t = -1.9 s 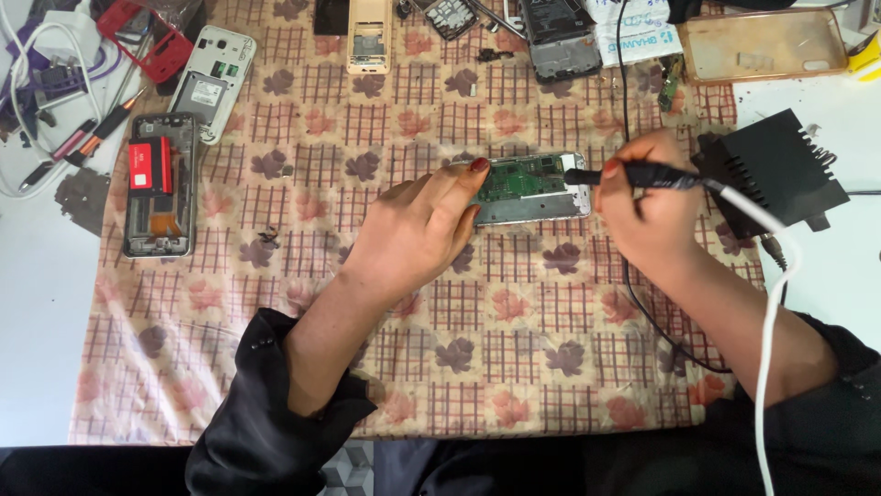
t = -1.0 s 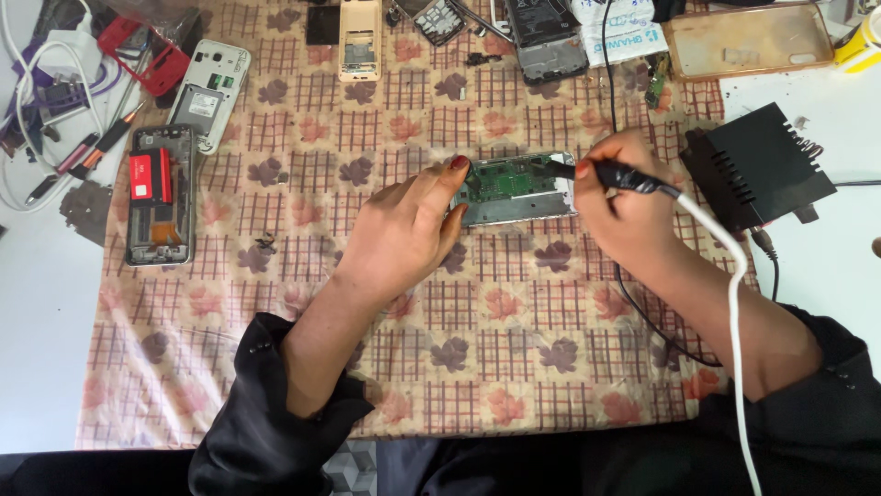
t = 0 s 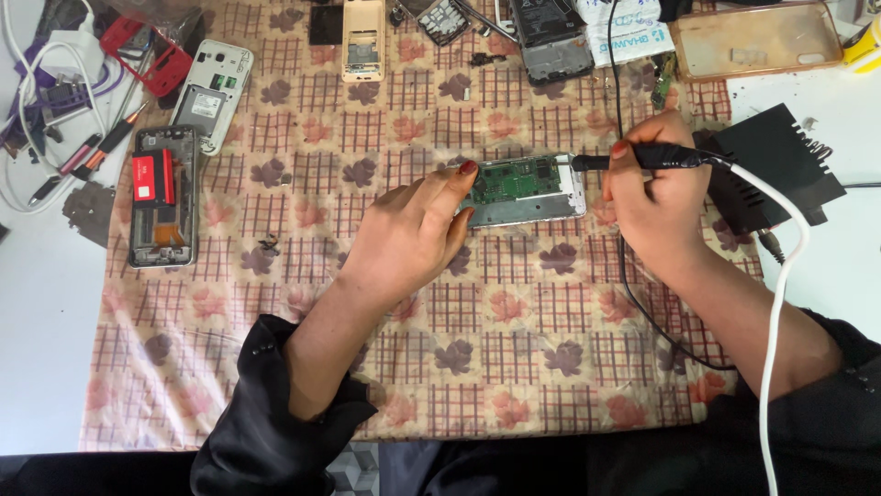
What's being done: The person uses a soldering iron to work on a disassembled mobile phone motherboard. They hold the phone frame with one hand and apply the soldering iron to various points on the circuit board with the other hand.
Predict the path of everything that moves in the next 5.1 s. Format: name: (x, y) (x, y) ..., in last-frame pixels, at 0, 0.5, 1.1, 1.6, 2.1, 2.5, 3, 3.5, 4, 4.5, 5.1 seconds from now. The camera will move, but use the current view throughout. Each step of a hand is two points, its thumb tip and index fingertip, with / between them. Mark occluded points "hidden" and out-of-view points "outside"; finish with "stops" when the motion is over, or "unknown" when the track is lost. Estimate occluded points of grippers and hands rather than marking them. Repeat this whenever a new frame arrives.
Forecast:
black soldering iron with white cord: (644, 157) (643, 161) (638, 168) (637, 167) (637, 168) (633, 170) (634, 171) (633, 176) (632, 176) (640, 173) (641, 177)
left hand: (465, 210)/(464, 164) (464, 210)/(467, 167) (465, 211)/(466, 164) (465, 208)/(464, 161) (463, 210)/(464, 161) (463, 210)/(465, 160) (464, 210)/(467, 164) (469, 201)/(439, 167) (464, 196)/(440, 177) stops
right hand: (618, 145)/(630, 154) (619, 147)/(630, 157) (609, 156)/(621, 160) (610, 156)/(621, 160) (605, 157)/(618, 161) (606, 161)/(616, 163) (609, 156)/(620, 162) (606, 165)/(615, 166) (604, 164)/(614, 165) (614, 163)/(626, 166) (617, 168)/(625, 171)

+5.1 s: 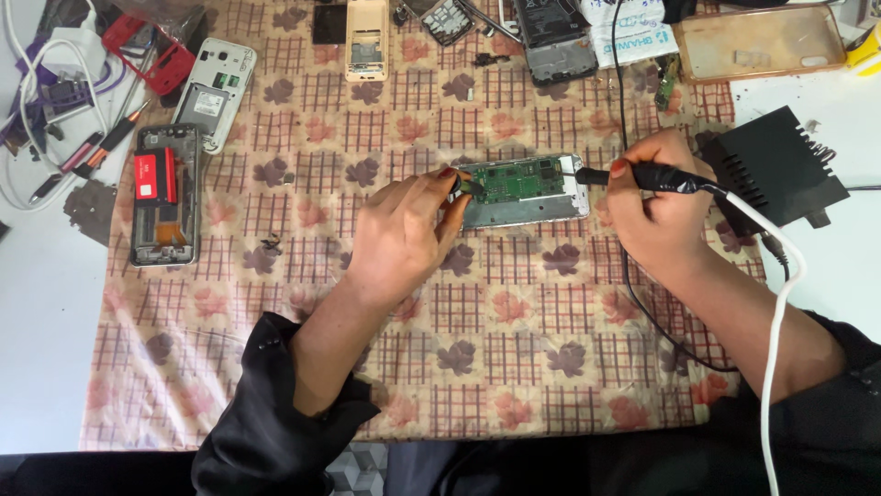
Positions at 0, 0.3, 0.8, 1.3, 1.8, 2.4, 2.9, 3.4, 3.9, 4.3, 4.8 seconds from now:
left hand: (465, 193)/(442, 178) (465, 193)/(440, 182) (463, 195)/(440, 186) (467, 203)/(443, 194) (467, 211)/(454, 191) (466, 215)/(449, 186) (467, 212)/(453, 187) (467, 215)/(458, 187) (472, 215)/(465, 184) (471, 218)/(469, 187) (472, 215)/(472, 191)
right hand: (619, 167)/(627, 170) (615, 168)/(627, 172) (607, 170)/(617, 171) (606, 170)/(617, 172) (604, 172)/(613, 176) (603, 177)/(612, 175) (596, 175)/(609, 178) (599, 170)/(610, 171) (609, 166)/(616, 172) (606, 174)/(616, 175) (608, 174)/(616, 177)

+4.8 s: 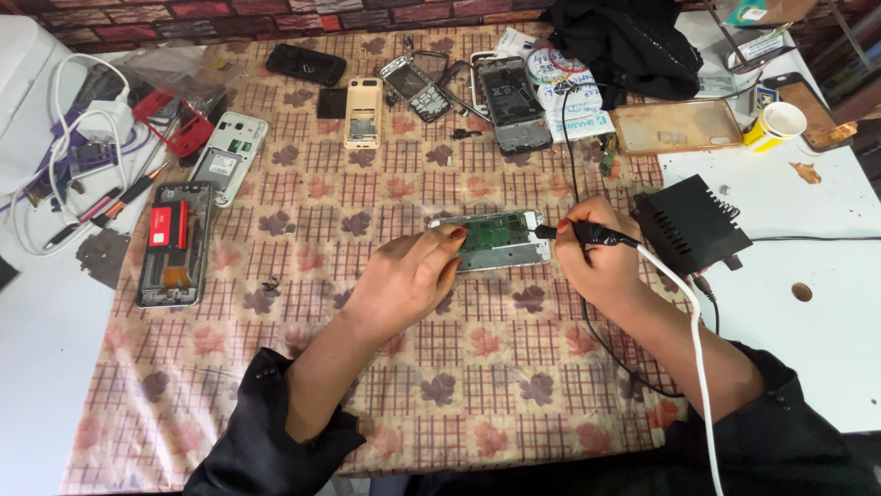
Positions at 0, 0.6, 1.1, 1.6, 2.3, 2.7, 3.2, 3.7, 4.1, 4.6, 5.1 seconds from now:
left hand: (453, 257)/(454, 233) (453, 258)/(454, 234) (447, 247)/(430, 222) (458, 236)/(428, 195) (461, 226)/(438, 190) (466, 227)/(450, 201) (458, 223)/(438, 194) (461, 226)/(445, 193) (464, 224)/(446, 191) (461, 227)/(452, 197) (461, 225)/(453, 195)

